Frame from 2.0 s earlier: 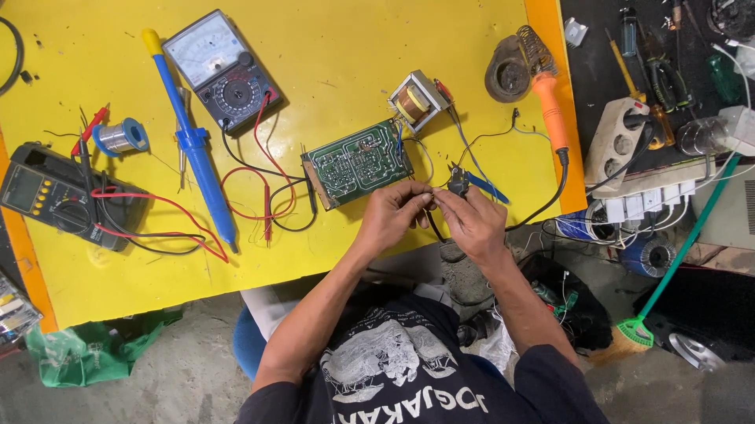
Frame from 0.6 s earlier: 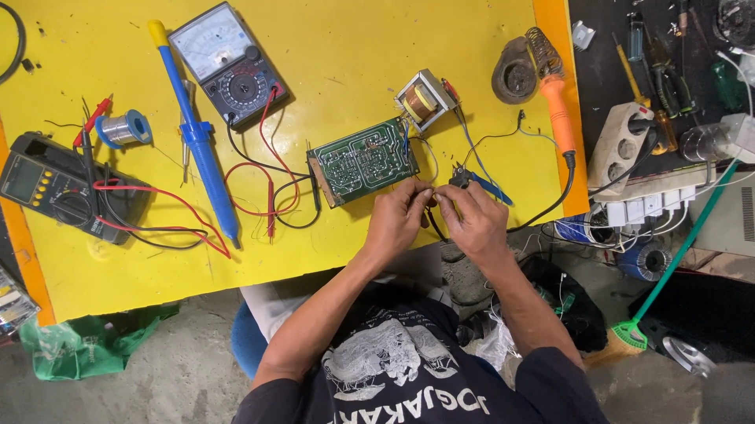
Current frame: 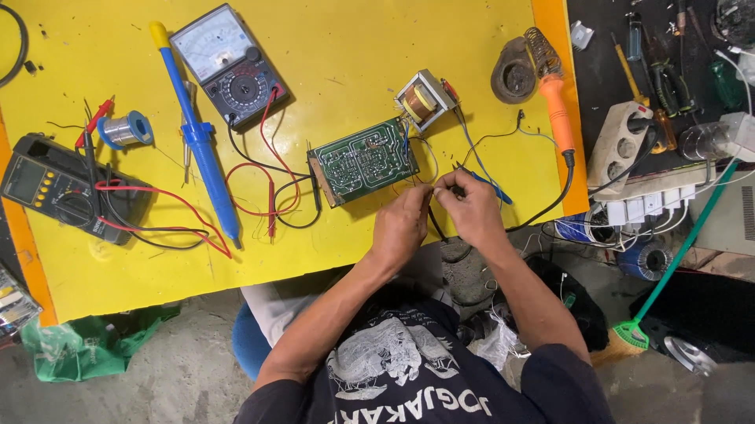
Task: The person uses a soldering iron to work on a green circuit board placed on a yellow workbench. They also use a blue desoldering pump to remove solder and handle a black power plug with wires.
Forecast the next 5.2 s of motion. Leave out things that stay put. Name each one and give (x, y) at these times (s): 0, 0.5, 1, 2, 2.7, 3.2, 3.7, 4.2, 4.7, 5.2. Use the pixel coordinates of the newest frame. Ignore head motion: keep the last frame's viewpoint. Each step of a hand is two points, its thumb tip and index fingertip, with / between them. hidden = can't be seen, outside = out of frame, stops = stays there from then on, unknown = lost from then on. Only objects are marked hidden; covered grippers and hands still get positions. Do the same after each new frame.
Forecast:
black power plug with cord: (458, 187) (465, 175) (458, 181) (451, 178) (454, 185) (450, 176) (451, 185) (451, 173) (664, 219) (643, 152)
left hand: (424, 197)/(430, 190) (426, 198)/(433, 192) (425, 198)/(432, 194) (425, 198)/(430, 192) (420, 198)/(426, 192) (422, 199)/(427, 192) (421, 197)/(427, 192) (422, 199)/(427, 193) (429, 203)/(426, 194) (428, 218)/(424, 184)
right hand: (438, 190)/(437, 192) (450, 189)/(447, 181) (444, 193)/(440, 189) (436, 192)/(435, 191) (434, 194)/(435, 194) (431, 191)/(431, 192) (436, 196)/(432, 195) (431, 190)/(433, 191) (658, 208)/(689, 210) (625, 153)/(643, 142)

